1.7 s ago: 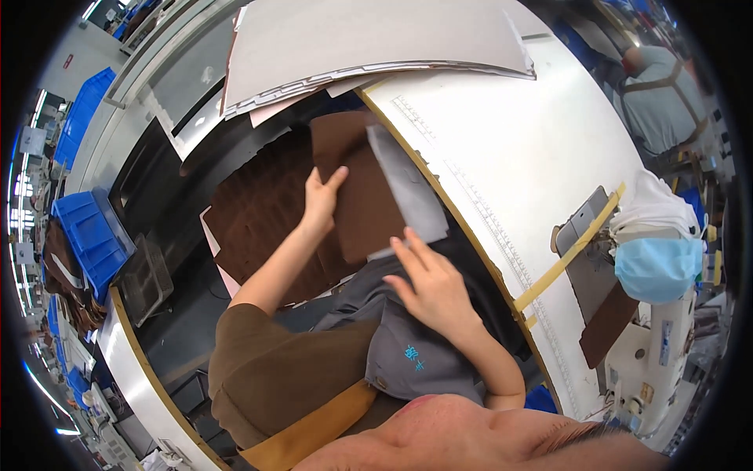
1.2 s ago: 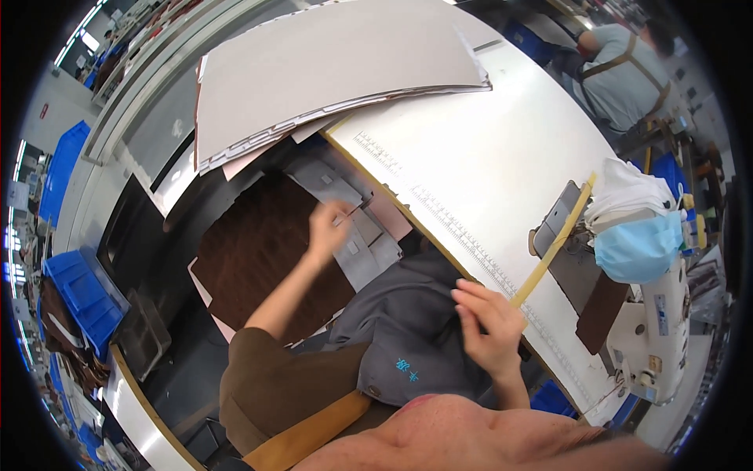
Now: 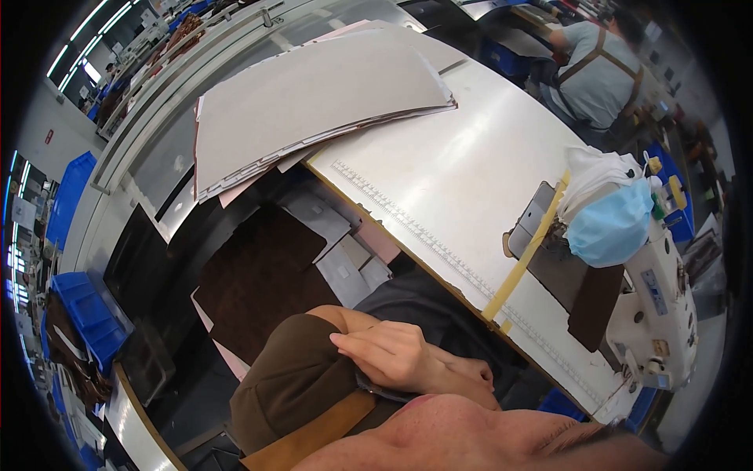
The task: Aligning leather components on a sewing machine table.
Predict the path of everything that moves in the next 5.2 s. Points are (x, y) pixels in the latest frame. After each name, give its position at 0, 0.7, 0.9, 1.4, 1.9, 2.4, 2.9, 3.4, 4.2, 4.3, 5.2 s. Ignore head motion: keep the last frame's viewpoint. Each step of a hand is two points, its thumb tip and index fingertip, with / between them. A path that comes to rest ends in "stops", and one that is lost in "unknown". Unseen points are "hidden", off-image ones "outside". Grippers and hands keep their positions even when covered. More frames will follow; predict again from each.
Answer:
large grey cardboard sheet: (315, 100) (315, 100) (315, 100) (315, 100) (314, 97) (303, 94) (313, 60) (344, 2) (328, 220) (306, 250) (264, 295)
left hand: (357, 344)/(341, 328) (407, 329)/(400, 317) (440, 338)/(435, 329) (475, 365)/(471, 361) (276, 146)/(272, 136) (269, 146)/(275, 140) (304, 125)/(315, 117) (353, 114)/(364, 102) (236, 279)/(228, 260) (238, 315)/(232, 302) (251, 319)/(232, 308)
right hand: (346, 352)/(336, 342) (353, 343)/(345, 333) (354, 342)/(348, 332) (373, 355)/(368, 346) (493, 441)/(485, 405) (360, 200)/(357, 184) (321, 89)/(328, 99) (391, 26)/(387, 42) (328, 313)/(311, 300) (329, 335)/(315, 325) (344, 325)/(337, 318)

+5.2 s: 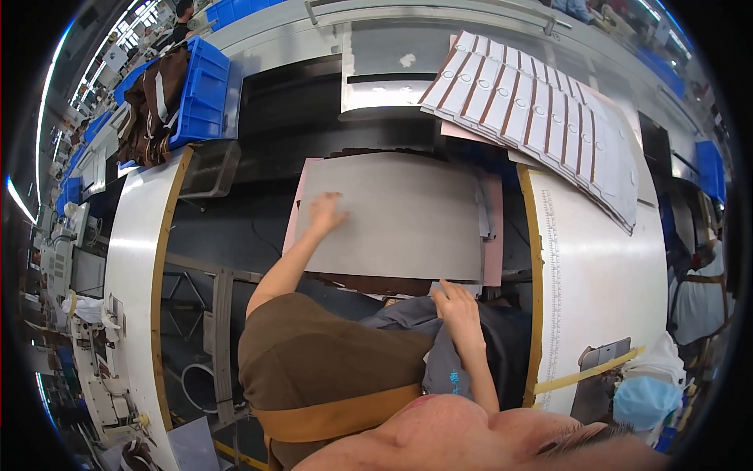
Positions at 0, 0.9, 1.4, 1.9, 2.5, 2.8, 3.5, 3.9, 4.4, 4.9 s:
large grey cardboard sheet: (391, 217) (474, 261) stops
reddish-brown leather panel with grey backing: (612, 159) (612, 159) (588, 144) (590, 126) (561, 311) (548, 314) (554, 339) (553, 338) (572, 338) (573, 344)
dark brown leather panel: (581, 447) (581, 447) (569, 448) (549, 423) (560, 414) stops
left hand: (354, 221)/(347, 199) (599, 217)/(603, 219) (579, 111)/(572, 108) (589, 110)/(580, 105) (590, 343)/(593, 329) (593, 330)/(600, 321) (599, 349)/(597, 369) (597, 348)/(596, 367) (545, 375)/(558, 382) (521, 378)/(529, 384)
right hand: (437, 300)/(437, 290) (511, 400)/(513, 391) (561, 454)/(565, 456) (529, 427)/(533, 429) (564, 392)/(587, 386) (570, 389)/(591, 384) (569, 387)/(591, 380) (570, 388)/(590, 381) (523, 397)/(547, 392) (517, 396)/(521, 395)

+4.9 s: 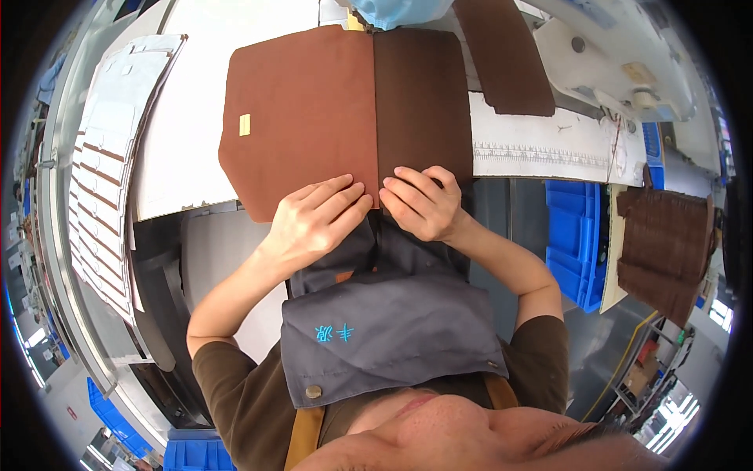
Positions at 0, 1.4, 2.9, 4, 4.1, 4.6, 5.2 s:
reddish-brown leather panel with grey backing: (302, 124) (298, 85) (282, 12) (281, 19) (237, 54) (221, 188) (206, 219)
dark brown leather panel: (424, 115) (424, 93) hidden outside outside (206, 129) (179, 231)
left hand: (354, 209)/(363, 196) (373, 90)/(375, 70) (339, 65)/(353, 55) outside outside (178, 109)/(183, 126) (218, 250)/(213, 235)
right hand: (392, 194)/(389, 190) (392, 171)/(386, 161) (395, 69)/(381, 51) (424, 103)/(414, 94) (390, 124)/(382, 111) (267, 183)/(267, 154) (268, 283)/(231, 272)

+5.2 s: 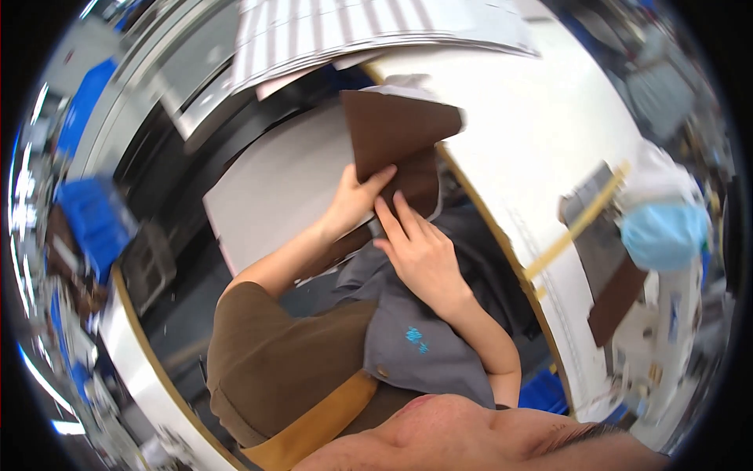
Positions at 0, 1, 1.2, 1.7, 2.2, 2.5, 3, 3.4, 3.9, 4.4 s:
reddish-brown leather panel with grey backing: (406, 147) (285, 243) stops
dark brown leather panel: (394, 127) (258, 272) hidden hidden hidden hidden hidden hidden hidden hidden
reddish-brown leather panel with grey backing: outside outside outside outside (503, 179) (506, 187) (518, 210) (513, 210) (514, 208) (511, 199)
dark brown leather panel: (616, 300) (611, 298) (607, 303) (571, 263) (575, 273) (574, 277) (573, 279) (574, 279) (573, 279) (576, 271)
left hand: (384, 172)/(383, 156) (248, 62)/(244, 51) outside outside (549, 189)/(551, 177) (558, 187)/(555, 175) (573, 198)/(578, 195) (567, 189)/(578, 206) (567, 186)/(579, 205) (565, 193)/(579, 206)
right hand: (391, 239)/(391, 202) (602, 297)/(607, 300) (601, 299)/(605, 298) (535, 277)/(548, 257) (550, 251)/(572, 230) (556, 247)/(580, 226) (551, 247)/(582, 219) (560, 241)/(583, 220) (560, 243)/(581, 224) (545, 260)/(565, 242)

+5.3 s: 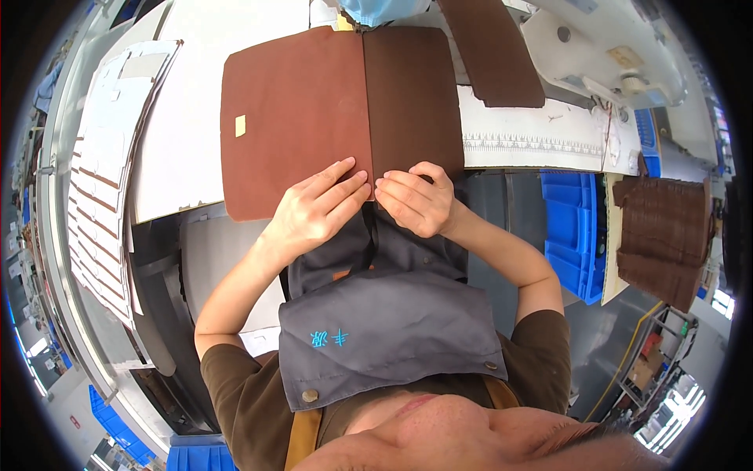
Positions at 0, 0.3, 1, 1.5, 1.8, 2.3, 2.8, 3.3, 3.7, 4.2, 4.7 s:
reddish-brown leather panel with grey backing: (296, 121) (296, 119) (298, 118) (289, 86) (288, 69) (280, 49) (283, 28) (308, 28) (255, 54) (252, 167) (235, 322)
dark brown leather panel: (414, 112) (414, 108) (413, 97) (414, 78) (411, 67) hidden hidden hidden (310, 5) (201, 146) (240, 354)
left hand: (352, 197)/(359, 187) (353, 168)/(359, 158) (361, 87)/(366, 69) (355, 108)/(367, 88) (337, 114)/(350, 101) (329, 74)/(347, 68) (327, 47)/(347, 43) outside outside/(233, 4) (223, 196)/(181, 184) (233, 360)/(230, 358)
right hand: (385, 193)/(382, 193) (389, 199)/(383, 193) (385, 171)/(378, 159) (378, 127)/(377, 121) (376, 105)/(374, 100) (384, 77)/(375, 70) (428, 65)/(421, 43) (481, 53)/(493, 36) (427, 92)/(423, 72) (258, 212)/(237, 186) (390, 109)/(372, 91)

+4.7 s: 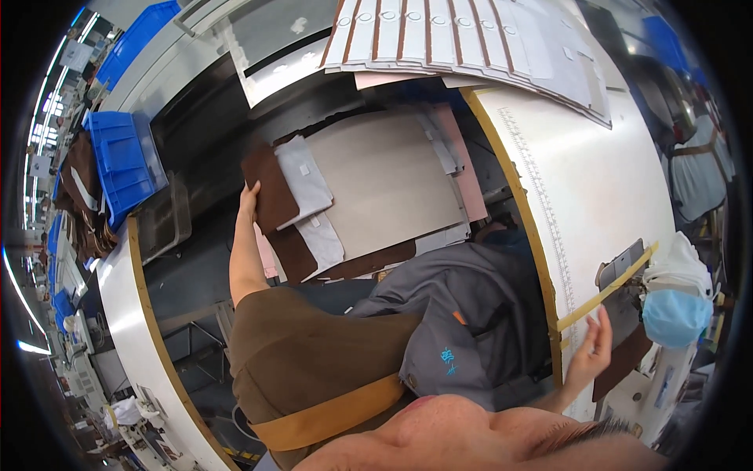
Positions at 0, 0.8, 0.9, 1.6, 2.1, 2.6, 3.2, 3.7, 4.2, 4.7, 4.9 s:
reddish-brown leather panel with grey backing: (304, 177) (364, 243) stops
reddish-brown leather panel with grey backing: (547, 57) (513, 40) (518, 41) (548, 209) (551, 250) (552, 257) (549, 253) (569, 254) (572, 255) (564, 247) (558, 245)
dark brown leather panel: (624, 359) (609, 372) (599, 360) (592, 335) (594, 336) (596, 338) (593, 337) (593, 334) (595, 341) (598, 334) (597, 331)
left hand: (261, 182)/(259, 175) (496, 12)/(480, 7) (490, 7)/(477, 5) (584, 241)/(594, 233) (609, 261)/(610, 259) (608, 251)/(616, 276) (611, 253)/(616, 275) (532, 318)/(545, 322) (535, 317)/(545, 324) (575, 306)/(589, 307) (584, 297)/(598, 298)
right hand: (593, 324)/(600, 308) (605, 375)/(607, 377) (584, 371)/(587, 372) (585, 304)/(609, 289) (592, 301)/(613, 289) (596, 301)/(612, 292) (600, 299)/(612, 291) (536, 334)/(545, 332) (540, 340)/(544, 340) stops

